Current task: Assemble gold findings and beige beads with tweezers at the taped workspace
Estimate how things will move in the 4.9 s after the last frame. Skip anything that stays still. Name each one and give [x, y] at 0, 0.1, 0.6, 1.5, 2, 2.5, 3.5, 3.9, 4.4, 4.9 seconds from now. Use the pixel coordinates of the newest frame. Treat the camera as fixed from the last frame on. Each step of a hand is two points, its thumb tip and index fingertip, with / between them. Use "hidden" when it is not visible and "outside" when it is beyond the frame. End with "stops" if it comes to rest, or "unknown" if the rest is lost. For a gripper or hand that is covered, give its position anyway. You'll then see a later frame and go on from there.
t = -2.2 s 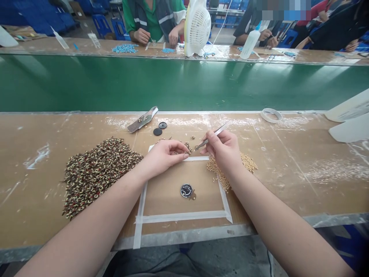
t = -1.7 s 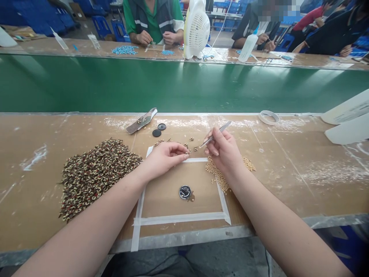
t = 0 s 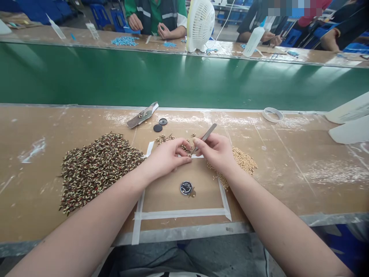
metal tweezers: [204, 138] [204, 139] [203, 138] [203, 138] [215, 130] [216, 130] [217, 130] [218, 129] [212, 135] [215, 139]
left hand: [194, 160]/[190, 152] [194, 160]/[190, 152] [192, 158]/[189, 150] [192, 158]/[188, 152] [181, 144]/[179, 142] [169, 136]/[164, 135] [175, 135]/[173, 135] [191, 141]/[190, 149] [194, 144]/[192, 154] [192, 144]/[191, 155]
right hand: [194, 140]/[195, 146] [194, 140]/[194, 146] [193, 139]/[194, 145] [194, 139]/[195, 146] [209, 126]/[206, 136] [210, 124]/[207, 135] [211, 129]/[222, 140] [209, 128]/[208, 137] [203, 135]/[201, 140] [201, 141]/[200, 148]

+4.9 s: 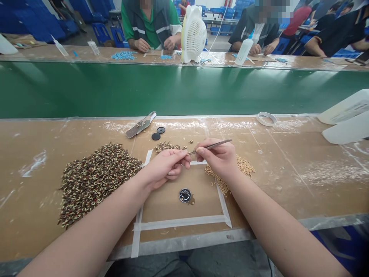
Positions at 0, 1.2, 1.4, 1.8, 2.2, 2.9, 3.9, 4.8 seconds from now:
metal tweezers: [210, 146] [194, 161] [191, 170] [188, 176] [187, 177] [205, 147] [199, 146] [198, 145]
left hand: [189, 151]/[189, 162] [146, 168]/[140, 169] [145, 170]/[142, 171] [171, 163]/[171, 163] [182, 160]/[182, 161] [192, 167]/[190, 164] [192, 167]/[187, 167] [191, 167]/[188, 167]
right hand: [197, 149]/[197, 155] [185, 168]/[189, 173] [184, 182]/[189, 185] [182, 190]/[186, 190] [182, 193]/[186, 194] [196, 146]/[198, 155] [190, 145]/[195, 156] [187, 148]/[191, 156]

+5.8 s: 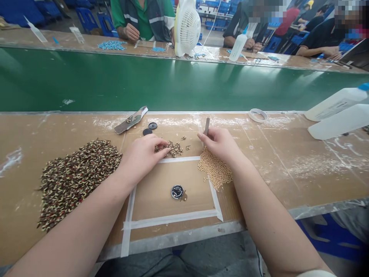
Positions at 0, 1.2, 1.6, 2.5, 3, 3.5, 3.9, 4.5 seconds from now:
metal tweezers: [206, 133] [203, 136] [200, 136] [200, 141] [205, 140] [204, 144] [205, 141] [191, 160]
small gold finding: hidden [179, 148] [185, 153] [177, 146] [177, 144] [178, 146] [179, 147] hidden
left hand: [168, 148]/[168, 147] [181, 150]/[180, 156] [184, 150]/[187, 159] [179, 143]/[179, 152] [178, 143]/[178, 150] [179, 144]/[178, 152] [177, 141]/[183, 152] [135, 156]/[129, 158]
right hand: [199, 135]/[210, 144] [197, 135]/[206, 145] [194, 134]/[192, 144] [185, 144]/[188, 145] [189, 140]/[191, 144] [186, 145]/[188, 148] [188, 142]/[191, 147] [179, 173]/[183, 173]

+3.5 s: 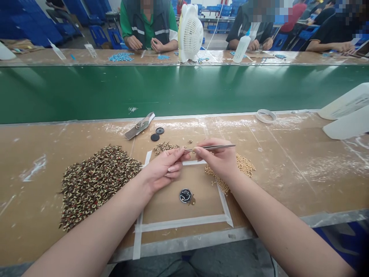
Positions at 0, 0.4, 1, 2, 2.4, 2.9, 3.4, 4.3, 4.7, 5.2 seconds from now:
metal tweezers: [211, 148] [212, 145] [198, 164] [193, 176] [192, 176] [193, 175] [201, 158] [211, 139] [207, 140] [206, 142]
left hand: [186, 148]/[185, 156] [184, 145]/[190, 155] [144, 160]/[139, 162] [169, 163]/[168, 165] [187, 164]/[190, 164] [187, 169]/[190, 168] [190, 168]/[191, 162] [194, 163]/[189, 154] [192, 157]/[187, 150] [193, 157]/[187, 151]
right hand: [193, 149]/[195, 152] [195, 146]/[198, 151] [187, 177]/[191, 176] [185, 196]/[187, 192] [184, 195]/[187, 194] [186, 194]/[191, 192] [190, 166]/[196, 170] [200, 133]/[205, 148] [196, 137]/[203, 153] [194, 138]/[200, 151]

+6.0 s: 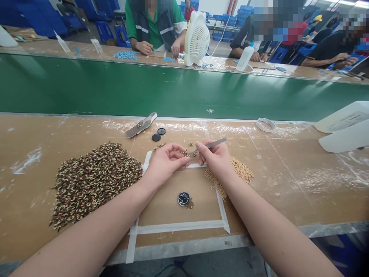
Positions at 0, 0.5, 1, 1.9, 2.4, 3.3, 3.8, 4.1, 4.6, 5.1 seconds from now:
metal tweezers: [208, 147] [207, 146] [208, 147] [217, 139] [219, 139] [214, 148] stops
left hand: [193, 158]/[185, 153] [193, 159]/[184, 153] [193, 159]/[185, 153] [175, 146]/[170, 144] [169, 158]/[163, 156] [193, 158]/[194, 168] [192, 158]/[189, 168] [192, 156]/[189, 167] [190, 156]/[188, 164] [190, 158]/[186, 165]
right hand: [196, 142]/[201, 155] [195, 144]/[200, 155] [197, 142]/[200, 153] [212, 131]/[210, 140] [210, 139]/[214, 147] [205, 145]/[206, 155] stops

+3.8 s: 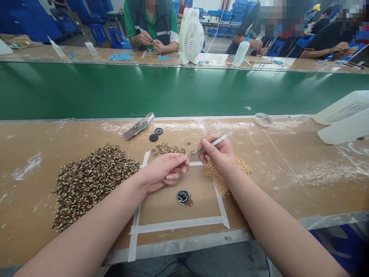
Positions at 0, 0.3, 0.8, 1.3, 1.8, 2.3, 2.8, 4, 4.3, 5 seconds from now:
metal tweezers: [212, 145] [210, 145] [210, 144] [210, 145] [214, 159] [210, 162] [213, 155] [207, 144] [208, 145] [191, 170]
left hand: [189, 156]/[187, 167] [188, 155]/[187, 166] [186, 154]/[185, 162] [187, 157]/[183, 163] [185, 154]/[182, 161] [186, 154]/[182, 160] [186, 155]/[182, 162] [190, 159]/[186, 166] [192, 161]/[188, 167] [144, 175]/[138, 175]
right hand: [201, 142]/[202, 151] [200, 142]/[201, 152] [201, 141]/[201, 150] [201, 141]/[201, 150] [195, 160]/[194, 162] [191, 163]/[192, 163] [196, 155]/[196, 159] [200, 141]/[201, 150] [201, 141]/[200, 152] [180, 177]/[192, 183]

